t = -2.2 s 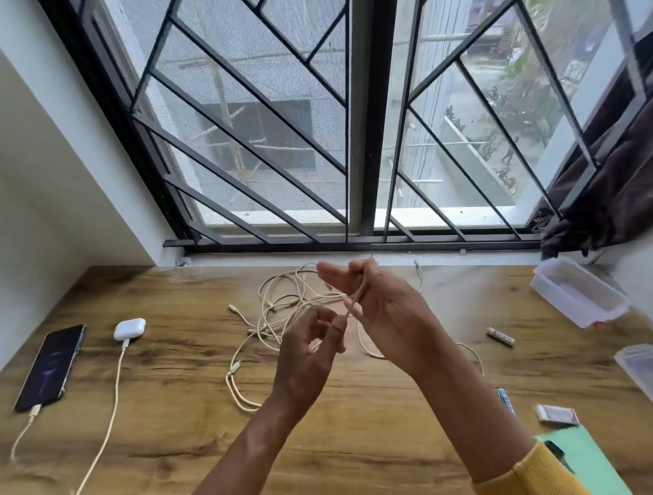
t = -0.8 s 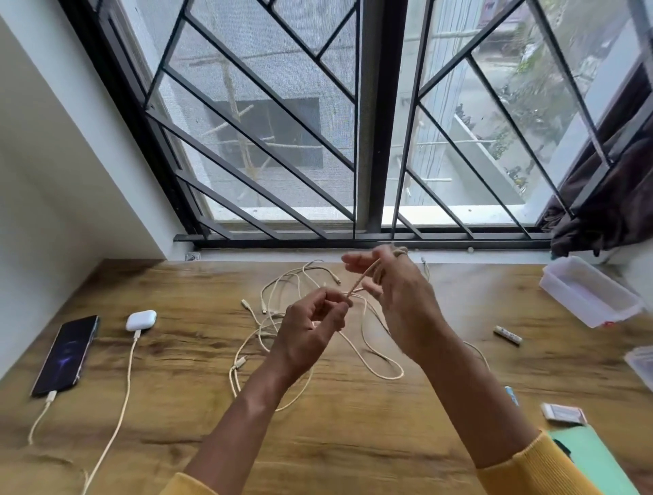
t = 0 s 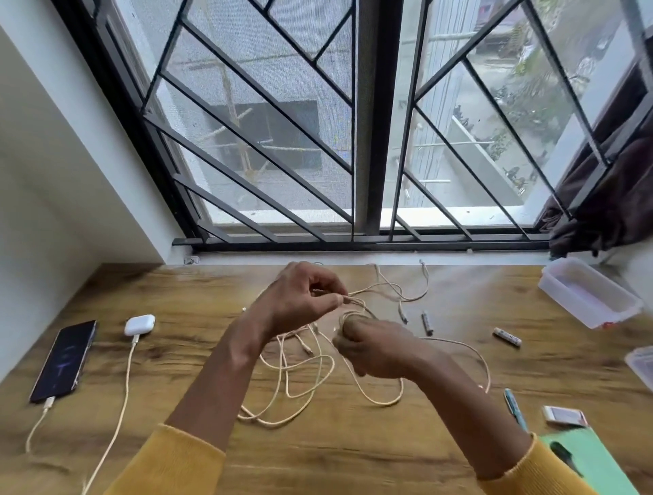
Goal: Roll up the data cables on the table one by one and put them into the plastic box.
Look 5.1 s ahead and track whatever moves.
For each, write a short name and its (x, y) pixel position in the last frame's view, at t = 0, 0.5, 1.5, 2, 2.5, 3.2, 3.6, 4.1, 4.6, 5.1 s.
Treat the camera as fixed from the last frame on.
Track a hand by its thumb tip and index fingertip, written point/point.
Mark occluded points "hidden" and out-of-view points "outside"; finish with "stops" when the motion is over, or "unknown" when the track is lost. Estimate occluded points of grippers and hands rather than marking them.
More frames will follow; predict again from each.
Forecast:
cream data cable: (353, 313) (372, 266) (359, 289) (344, 298) (343, 328) (343, 322) (331, 319) (326, 320) (323, 311) (324, 307)
left hand: (340, 299)/(348, 300) (350, 304)/(355, 326) (340, 306)/(344, 289) (332, 287)/(338, 266) (331, 299)/(349, 308) (319, 298)/(328, 297) (319, 291)/(323, 302) (320, 288)/(325, 307) (321, 296)/(317, 299) (330, 296)/(320, 288)
right hand: (334, 336)/(350, 350) (380, 250)/(367, 257) (326, 321)/(324, 308) (341, 314)/(333, 315) (338, 324)/(311, 339) (335, 311)/(302, 317) (334, 303)/(335, 291) (335, 301)/(336, 301) (339, 297)/(343, 299) (341, 293)/(346, 296)

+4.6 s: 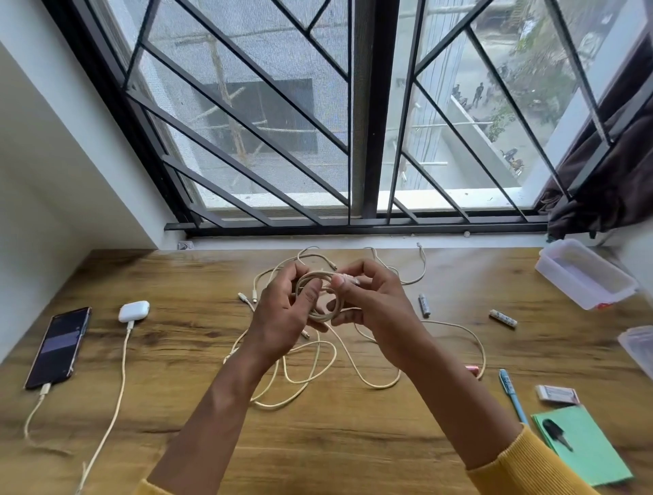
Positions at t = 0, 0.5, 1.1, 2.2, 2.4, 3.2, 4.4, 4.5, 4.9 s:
left hand: (317, 281)/(314, 284) (327, 280)/(317, 272) (329, 281)/(312, 275) (319, 266)/(316, 257) (324, 278)/(319, 260) (303, 276)/(306, 246) (328, 289)/(330, 265) (328, 290)/(329, 270) (312, 292)/(310, 275)
right hand: (335, 282)/(339, 283) (338, 278)/(343, 280) (333, 281)/(343, 282) (329, 275)/(331, 271) (335, 273)/(338, 268) (315, 282)/(312, 272) (319, 299)/(337, 294) (324, 296)/(338, 286) (327, 293)/(323, 278)

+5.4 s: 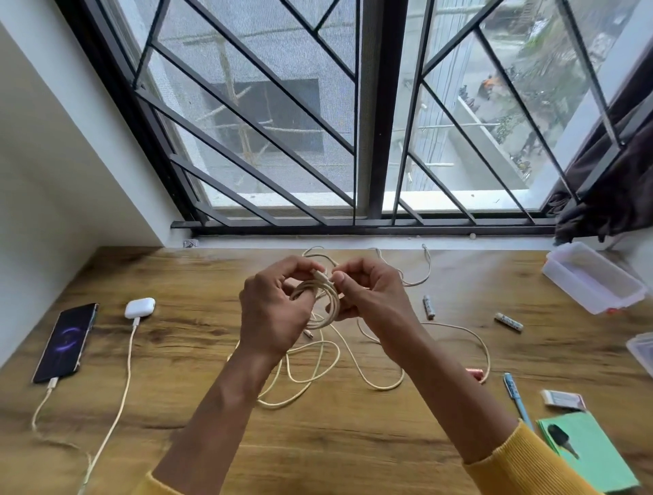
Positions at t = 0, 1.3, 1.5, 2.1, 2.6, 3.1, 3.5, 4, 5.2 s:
cream data cable: (318, 302) (327, 290) (326, 292) (328, 293) (332, 297) (327, 289) (327, 296) (329, 300) (338, 292)
left hand: (316, 286)/(322, 268) (321, 266)/(330, 270) (318, 266)/(328, 272) (295, 254)/(302, 249) (323, 296)/(321, 281) (325, 279)/(317, 272) (326, 277)/(321, 252) (334, 281)/(334, 275) (329, 273)/(329, 261)
right hand: (336, 276)/(336, 277) (337, 282)/(346, 275) (335, 284)/(345, 280) (341, 292)/(349, 286) (341, 291)/(349, 286) (327, 286)/(340, 285) (337, 288)/(345, 287) (337, 286)/(349, 281) (343, 274)/(347, 270)

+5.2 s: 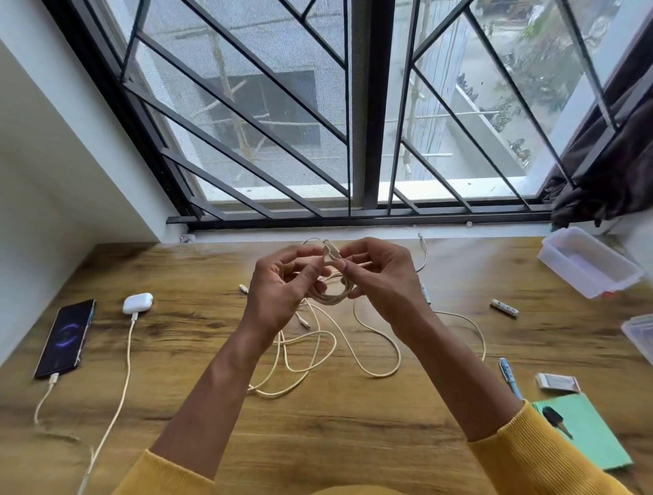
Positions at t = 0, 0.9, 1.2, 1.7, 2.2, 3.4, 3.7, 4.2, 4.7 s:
cream data cable: (331, 281) (320, 270) (320, 269) (322, 276) (323, 277) (321, 269) (324, 272) (326, 277) (325, 280)
left hand: (321, 262)/(322, 250) (307, 251)/(313, 241) (309, 248)/(314, 238) (313, 254)/(314, 245) (317, 258)/(319, 247) (302, 242)/(301, 240) (317, 248)/(319, 242) (318, 249)/(321, 241) (320, 257)/(323, 252)
right hand: (335, 262)/(339, 258) (343, 268)/(336, 263) (343, 273)/(336, 269) (345, 260)/(335, 259) (324, 286)/(329, 258) (349, 250)/(355, 247) (345, 276)/(341, 265) (353, 284)/(343, 278) (340, 284)/(334, 270)

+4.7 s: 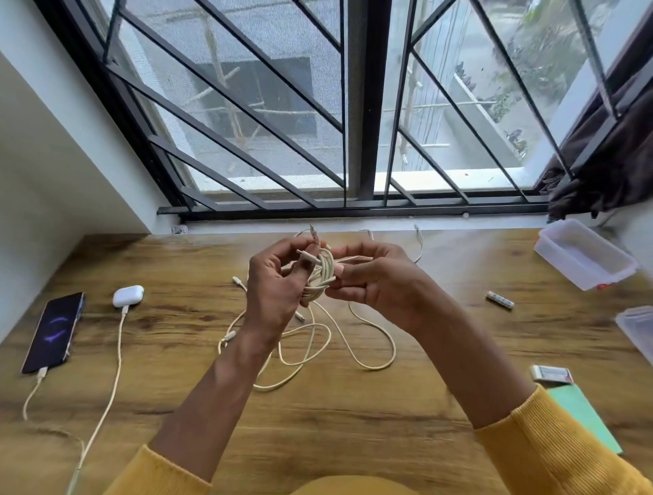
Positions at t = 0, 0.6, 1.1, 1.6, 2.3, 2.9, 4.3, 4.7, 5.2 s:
cream data cable: (319, 272) (323, 281) (351, 272) (430, 290) (524, 260) (613, 235) (573, 243) (476, 275) (375, 374)
clear plastic box: (585, 255) (585, 255) (585, 255) (585, 255) (585, 255) (585, 255) (569, 243) (476, 270) (378, 367)
left hand: (314, 249)/(317, 244) (308, 257)/(321, 238) (344, 273)/(345, 253) (402, 283)/(416, 268) (494, 257)/(499, 249) (554, 233)/(553, 226) (525, 242)/(517, 230) (424, 265)/(431, 257) (330, 368)/(328, 368)
right hand: (335, 277)/(328, 262) (324, 276)/(335, 243) (369, 272)/(365, 247) (433, 275)/(437, 238) (520, 255)/(517, 260) (608, 242)/(607, 243) (616, 257)/(610, 244) (515, 268)/(512, 248) (412, 332)/(412, 333)

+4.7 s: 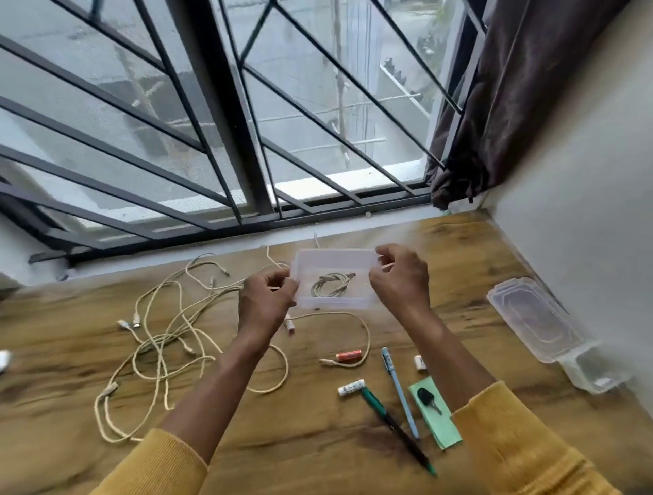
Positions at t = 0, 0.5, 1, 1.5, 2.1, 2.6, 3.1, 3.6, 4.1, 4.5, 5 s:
cream data cable: (331, 285) (236, 406) (214, 446) stops
clear plastic box: (335, 279) (239, 398) (219, 438) stops
cream data cable: (311, 313) (311, 313) (311, 313) (311, 313) (295, 299) (245, 295) (191, 325) (189, 300) (187, 307) (213, 273) (191, 265)
left hand: (293, 280)/(299, 271) (203, 407)/(204, 406) (181, 430)/(178, 436) (205, 366)/(210, 371) (248, 350)/(254, 343) (258, 293)/(262, 278) (169, 325)/(184, 343) (176, 299)/(174, 321) (188, 279)/(180, 304) (185, 267)/(189, 289) (149, 235)/(161, 260)
right hand: (380, 268)/(378, 249) (286, 350)/(285, 352) (274, 384)/(275, 386) (330, 361)/(319, 345) (335, 309)/(325, 307) (217, 236)/(212, 226) (153, 278)/(126, 303) (155, 233)/(167, 282) (162, 331)/(159, 355) (197, 300)/(190, 318) (167, 325)/(167, 356)

